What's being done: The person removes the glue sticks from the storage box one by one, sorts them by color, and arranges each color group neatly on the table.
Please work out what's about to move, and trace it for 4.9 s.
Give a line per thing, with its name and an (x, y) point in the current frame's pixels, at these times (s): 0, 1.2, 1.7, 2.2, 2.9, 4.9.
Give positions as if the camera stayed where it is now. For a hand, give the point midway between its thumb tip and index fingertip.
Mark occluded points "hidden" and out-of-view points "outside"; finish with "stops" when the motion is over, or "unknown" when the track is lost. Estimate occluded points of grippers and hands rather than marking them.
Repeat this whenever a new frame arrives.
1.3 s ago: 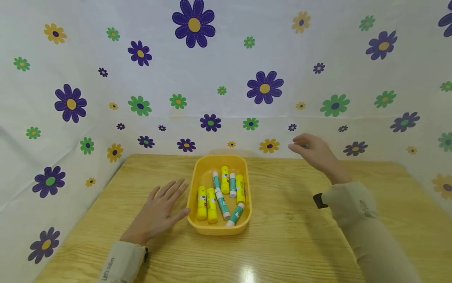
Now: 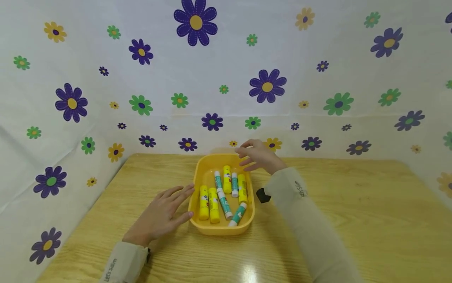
yellow glue stick: (227, 179) (227, 179) (217, 183) (216, 182) (225, 164) (270, 174)
right hand: (239, 149) (228, 160) (220, 173) (216, 174) (225, 157) (268, 165)

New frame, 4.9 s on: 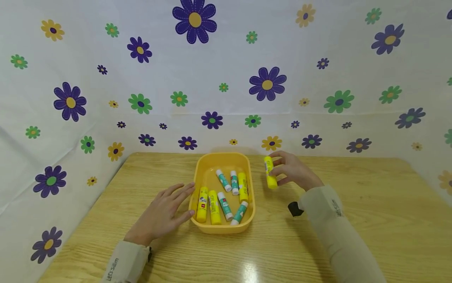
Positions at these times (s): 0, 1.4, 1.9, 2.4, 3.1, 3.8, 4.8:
yellow glue stick: (270, 172) (278, 184) stops
right hand: (268, 163) (277, 176) (277, 176) (279, 164) (254, 149) (230, 154) (222, 165)

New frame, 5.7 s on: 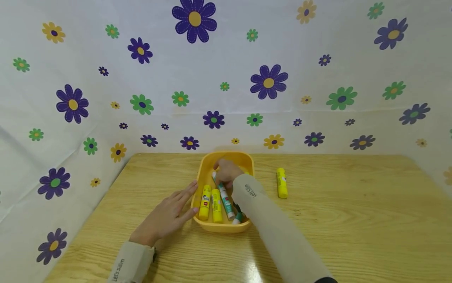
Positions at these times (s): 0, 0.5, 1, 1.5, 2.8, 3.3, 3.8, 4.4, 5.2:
teal and white glue stick: (218, 181) (221, 176) (227, 165) (234, 161) (268, 178) (282, 191) (284, 196) (301, 214) (294, 221)
right hand: (217, 175) (218, 169) (225, 158) (233, 154) (266, 168) (277, 181) (281, 187) (295, 203) (291, 211)

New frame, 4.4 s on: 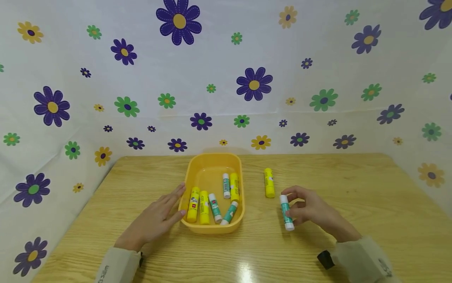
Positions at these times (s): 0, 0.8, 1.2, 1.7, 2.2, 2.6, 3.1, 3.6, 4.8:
teal and white glue stick: (287, 212) (280, 219) stops
right hand: (281, 202) (277, 210) (277, 208) (280, 203) (270, 174) (254, 170) (236, 172) (225, 178) (211, 198)

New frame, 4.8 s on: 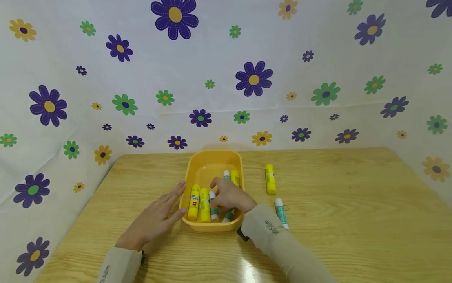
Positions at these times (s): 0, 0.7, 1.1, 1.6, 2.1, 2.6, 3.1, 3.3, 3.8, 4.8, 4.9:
teal and white glue stick: (213, 206) (212, 202) (219, 190) (234, 183) (245, 182) (255, 184) (266, 188) (270, 190) (286, 196) (293, 207) (293, 209)
right hand: (212, 196) (210, 194) (217, 183) (232, 175) (243, 173) (253, 174) (263, 179) (266, 181) (282, 187) (290, 197) (289, 199)

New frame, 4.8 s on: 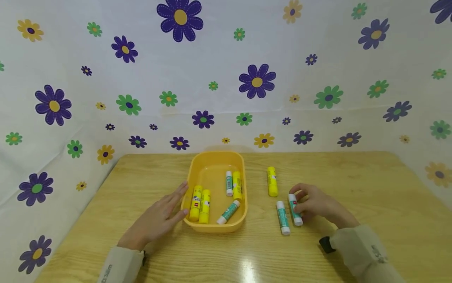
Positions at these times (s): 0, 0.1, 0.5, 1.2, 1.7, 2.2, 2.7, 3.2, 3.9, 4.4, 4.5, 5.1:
right hand: (291, 200) (291, 201) (290, 206) (291, 202) (288, 178) (278, 168) (256, 157) (235, 158) (218, 170) (212, 175) (211, 176) (208, 188)

